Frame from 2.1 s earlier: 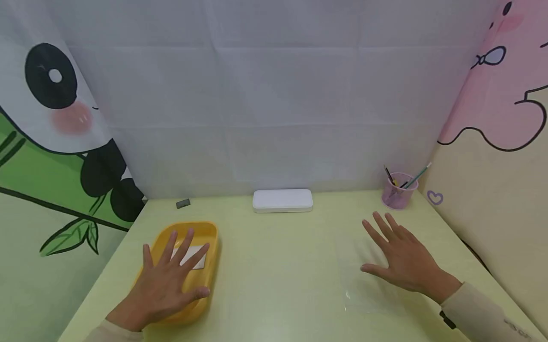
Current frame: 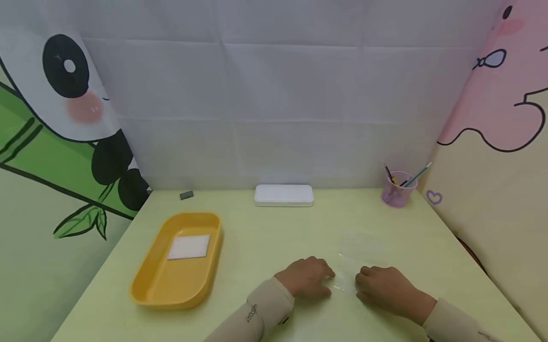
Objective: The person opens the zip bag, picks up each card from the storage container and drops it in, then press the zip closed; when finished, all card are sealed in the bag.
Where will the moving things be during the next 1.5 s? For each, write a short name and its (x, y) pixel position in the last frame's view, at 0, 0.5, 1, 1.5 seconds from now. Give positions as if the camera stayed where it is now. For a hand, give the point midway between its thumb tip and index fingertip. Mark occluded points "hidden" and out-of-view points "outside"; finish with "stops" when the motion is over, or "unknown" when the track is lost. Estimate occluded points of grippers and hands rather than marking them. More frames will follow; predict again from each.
clear plastic zip bag: (363, 263) (357, 266) (346, 263) (341, 266)
left hand: (324, 285) (328, 261) (326, 252) (325, 254)
right hand: (353, 288) (335, 263) (326, 254) (322, 254)

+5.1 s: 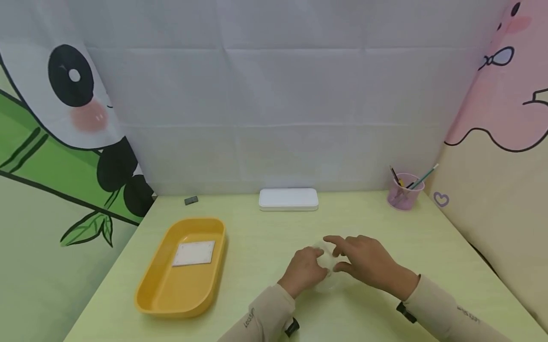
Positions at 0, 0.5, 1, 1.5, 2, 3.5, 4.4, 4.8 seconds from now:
left hand: (316, 261) (324, 259) (323, 250) (319, 250) (314, 257) (313, 257) (312, 255) (308, 259)
right hand: (323, 254) (328, 262) (325, 260) (319, 263) (317, 261) (306, 261) stops

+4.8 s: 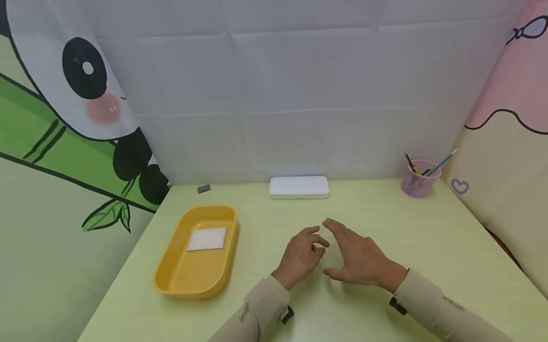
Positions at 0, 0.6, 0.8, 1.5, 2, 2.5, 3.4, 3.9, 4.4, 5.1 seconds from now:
left hand: (317, 247) (320, 265) (319, 266) (317, 256) (309, 258) (316, 246) (316, 249) (234, 221) (202, 233) (198, 243)
right hand: (317, 246) (312, 253) (313, 252) (326, 262) (326, 255) (312, 248) (312, 247) (315, 245) (321, 245) (327, 249)

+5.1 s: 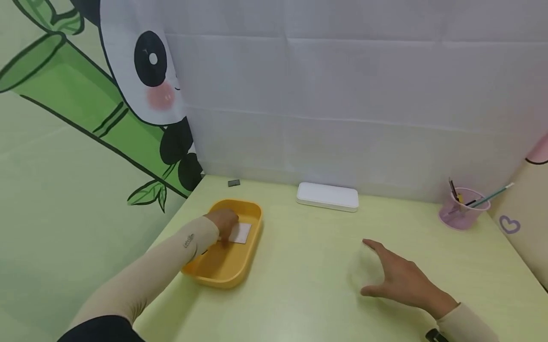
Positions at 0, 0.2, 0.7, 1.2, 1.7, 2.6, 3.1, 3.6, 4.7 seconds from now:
white card: (235, 233) (237, 232) (237, 231) (239, 215) (291, 233) (337, 249) (344, 256) (346, 257) (360, 260)
left hand: (223, 234) (222, 234) (225, 233) (229, 217) (276, 231) (318, 246) (324, 253) (327, 255) (336, 263)
right hand: (353, 262) (354, 262) (354, 260) (351, 258) (348, 260) (345, 256) (342, 255) stops

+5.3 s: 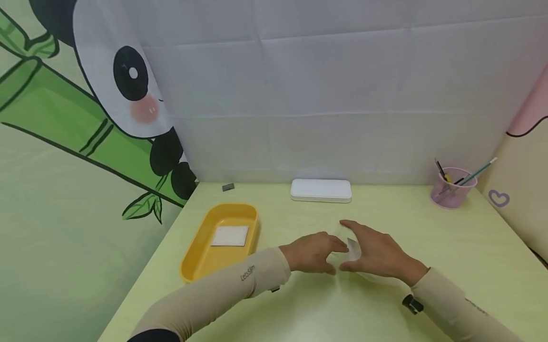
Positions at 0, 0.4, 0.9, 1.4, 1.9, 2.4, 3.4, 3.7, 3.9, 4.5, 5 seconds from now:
clear plastic zip bag: (360, 251) (363, 248) (364, 247) (370, 240) (366, 238) (366, 236) (360, 240) stops
white card: (354, 249) (359, 245) (360, 243) (366, 237) (362, 235) (362, 233) (354, 235) (354, 236) stops
white card: (230, 236) (230, 236) (230, 236) (235, 237) (237, 233) (236, 224) (289, 223) (314, 228) (323, 230) (331, 232) (336, 233)
left hand: (332, 260) (290, 233) (231, 231) (228, 238) (232, 235) (231, 226) (281, 221) (300, 227) (307, 229) (311, 230) (313, 232)
right hand: (333, 243) (336, 239) (337, 237) (342, 231) (340, 228) (339, 227) (333, 231) (331, 231) stops

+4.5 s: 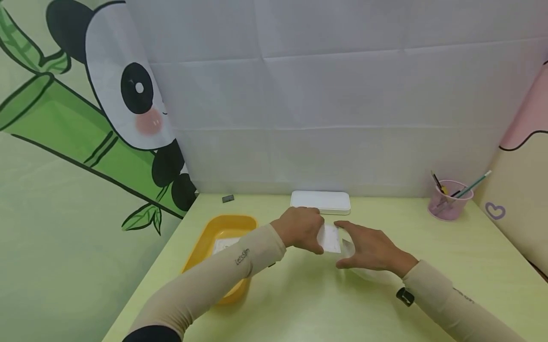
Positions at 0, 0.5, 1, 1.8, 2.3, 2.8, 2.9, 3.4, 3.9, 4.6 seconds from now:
white card: (329, 238) (332, 238) (339, 244) (342, 245) (346, 246) stops
white card with a small drawing: (227, 246) (227, 246) (227, 246) (227, 246) (227, 246) (227, 246) (227, 246) (227, 246) (227, 246) (244, 247)
left hand: (310, 240) (312, 241) (318, 252) (325, 249) (330, 253) (296, 240) (281, 233) (240, 233) (227, 246) (224, 250)

